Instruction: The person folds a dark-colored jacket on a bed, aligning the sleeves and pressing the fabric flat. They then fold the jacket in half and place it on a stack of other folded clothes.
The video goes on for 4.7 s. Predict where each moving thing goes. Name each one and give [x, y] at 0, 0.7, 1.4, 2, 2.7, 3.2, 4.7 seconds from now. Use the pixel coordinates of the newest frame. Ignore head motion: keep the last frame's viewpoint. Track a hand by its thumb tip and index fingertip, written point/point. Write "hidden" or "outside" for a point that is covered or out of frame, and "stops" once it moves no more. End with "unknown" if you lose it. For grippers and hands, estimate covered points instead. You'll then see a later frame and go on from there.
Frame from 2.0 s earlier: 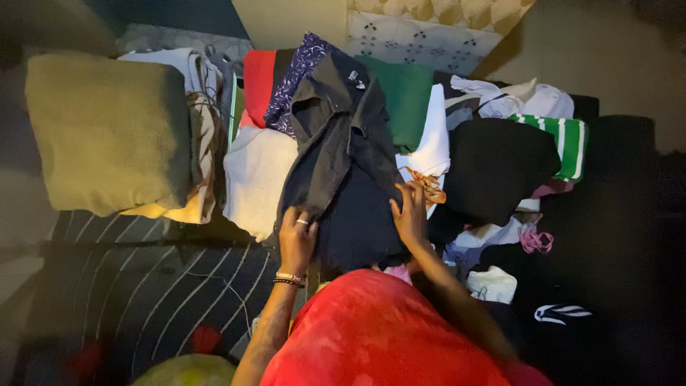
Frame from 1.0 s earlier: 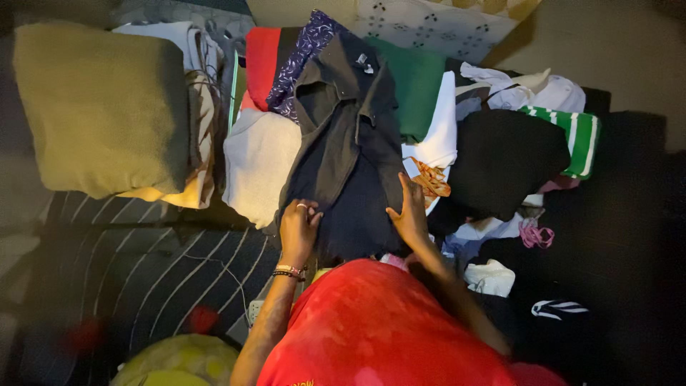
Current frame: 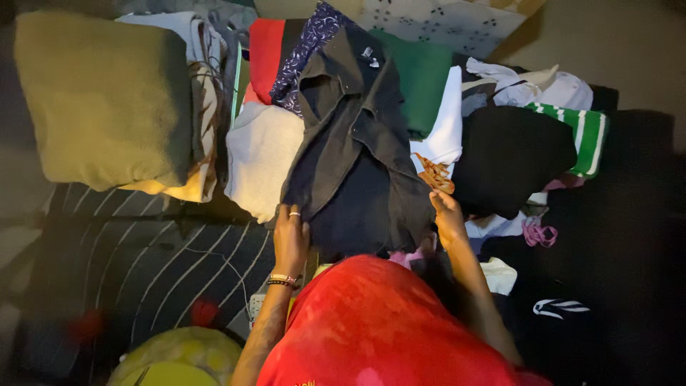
dark gray sleeveless jacket: [354, 150] [344, 155] [348, 154] [347, 156] [344, 157] stops
left hand: [304, 224]/[298, 207] [328, 229]/[317, 221] [339, 131]/[342, 106] [314, 142]/[318, 128] [309, 129]/[313, 125] [340, 146]/[337, 139] [341, 144]/[332, 132]
right hand: [433, 194]/[429, 190] [380, 213]/[391, 195] [378, 130]/[358, 108] [368, 126]/[362, 102] [356, 127]/[362, 118] [357, 125]/[358, 119] [360, 139]/[362, 133]

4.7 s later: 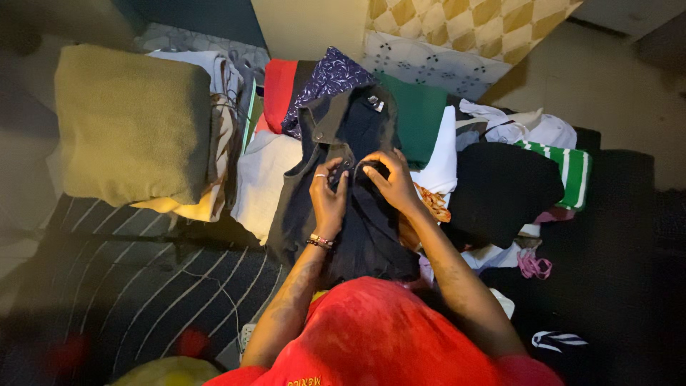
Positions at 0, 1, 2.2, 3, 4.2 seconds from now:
dark gray sleeveless jacket: [348, 189] [344, 188] [354, 185] [368, 165] [346, 162]
left hand: [346, 172]/[339, 161] [360, 196]/[349, 172] [325, 133]/[311, 106] [308, 97]/[313, 67] [347, 225]/[340, 205]
right hand: [364, 168]/[366, 163] [356, 165]/[358, 158] [405, 165]/[409, 147] [421, 119]/[456, 107] [403, 229]/[399, 217]

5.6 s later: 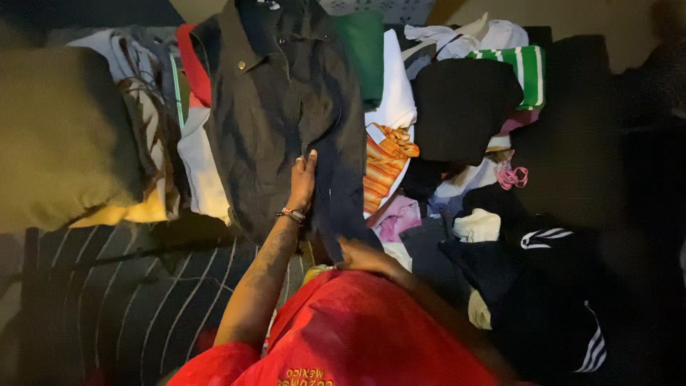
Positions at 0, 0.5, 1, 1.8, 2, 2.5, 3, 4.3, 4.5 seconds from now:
dark gray sleeveless jacket: [295, 123] [284, 135] [280, 135] [277, 131] [281, 129] [282, 130] [283, 128] [286, 149] [285, 147]
left hand: [312, 152]/[312, 166] [300, 214]/[311, 185] [317, 248]/[303, 233] [313, 244]/[303, 234] [307, 248]/[303, 238] [274, 241]/[247, 242] [265, 242]/[240, 231] [257, 256]/[241, 253] [273, 262]/[259, 254]
right hand: [337, 268]/[337, 236] [350, 222]/[345, 209] [328, 240]/[320, 208] [316, 239]/[305, 204] [309, 233]/[300, 196] [311, 236]/[309, 199] [318, 230]/[317, 200] [302, 242]/[293, 226] [291, 248]/[292, 234]

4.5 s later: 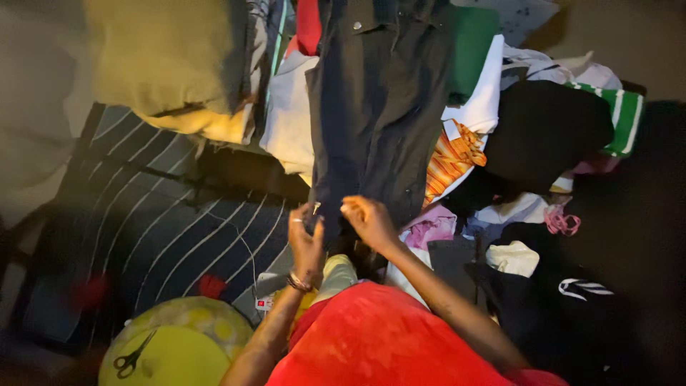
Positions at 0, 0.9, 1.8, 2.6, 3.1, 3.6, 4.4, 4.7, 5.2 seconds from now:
dark gray sleeveless jacket: [375, 113] [406, 121] [413, 123] [401, 136] [406, 148] [403, 152] [402, 172] [408, 183] [430, 200]
left hand: [322, 217]/[311, 205] [379, 27]/[359, 16] [424, 140]/[436, 101] [361, 242]/[364, 232] [377, 263]/[366, 237] [380, 289]/[364, 276] [398, 299]/[400, 289] [413, 255]/[420, 248] [403, 268]/[388, 212]
right hand: [343, 211]/[346, 199] [377, 211]/[382, 200] [407, 214]/[415, 210] [402, 245]/[404, 230] [405, 253]/[402, 242] [412, 251]/[417, 236] [420, 271]/[421, 271] [469, 266]/[460, 246] [484, 247]/[464, 240]

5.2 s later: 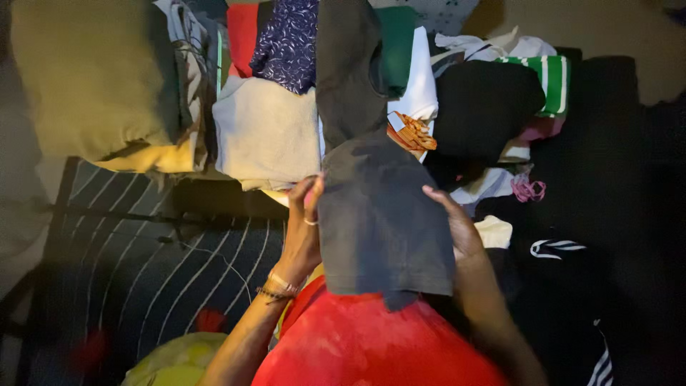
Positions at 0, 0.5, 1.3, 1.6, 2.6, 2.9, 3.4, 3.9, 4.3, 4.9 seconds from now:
dark gray sleeveless jacket: [367, 155] [371, 159] [371, 114] [372, 104] [364, 128] [364, 122] [368, 139] [366, 142] [362, 137] [362, 120]
left hand: [350, 219]/[321, 166] [371, 241]/[379, 230] [359, 158]/[361, 154] [358, 147]/[376, 136] [373, 204]/[395, 202] [335, 198]/[387, 172] [361, 162]/[389, 186] [367, 164]/[386, 163] [352, 145]/[384, 158] [359, 184]/[349, 185]
right hand: [429, 193]/[414, 192] [497, 238]/[468, 212] [444, 182]/[455, 164] [442, 173]/[439, 163] [446, 206]/[425, 185] [456, 210]/[423, 202] [432, 227]/[452, 191] [434, 229]/[445, 201] [423, 218]/[434, 190] [363, 147]/[382, 127]

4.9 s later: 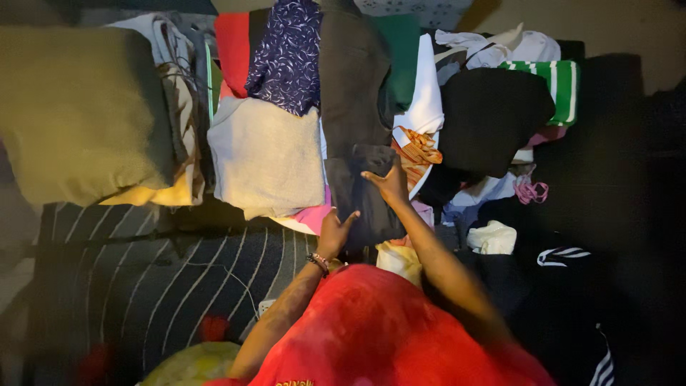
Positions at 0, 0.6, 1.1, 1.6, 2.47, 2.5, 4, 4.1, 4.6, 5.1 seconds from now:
dark gray sleeveless jacket: [359, 145] [365, 148] [363, 151] [373, 187] [370, 170] [370, 170] [364, 169] [364, 171] [369, 175] [381, 176]
left hand: [359, 214]/[350, 212] [343, 241]/[371, 224] [350, 236]/[370, 214] [334, 208]/[334, 208] [351, 180]/[326, 169] [350, 179]/[327, 168] [343, 161]/[322, 166] [339, 159]/[323, 170] [323, 172]/[319, 191] [334, 182]/[327, 197]
right hand: [362, 173]/[381, 151] [370, 181]/[383, 165] [386, 168]/[412, 143] [422, 262]/[409, 221] [400, 183]/[409, 168] [399, 183]/[414, 163] [392, 163]/[401, 157] [401, 158]/[404, 164] [414, 163]/[420, 178] [440, 177]/[431, 169]

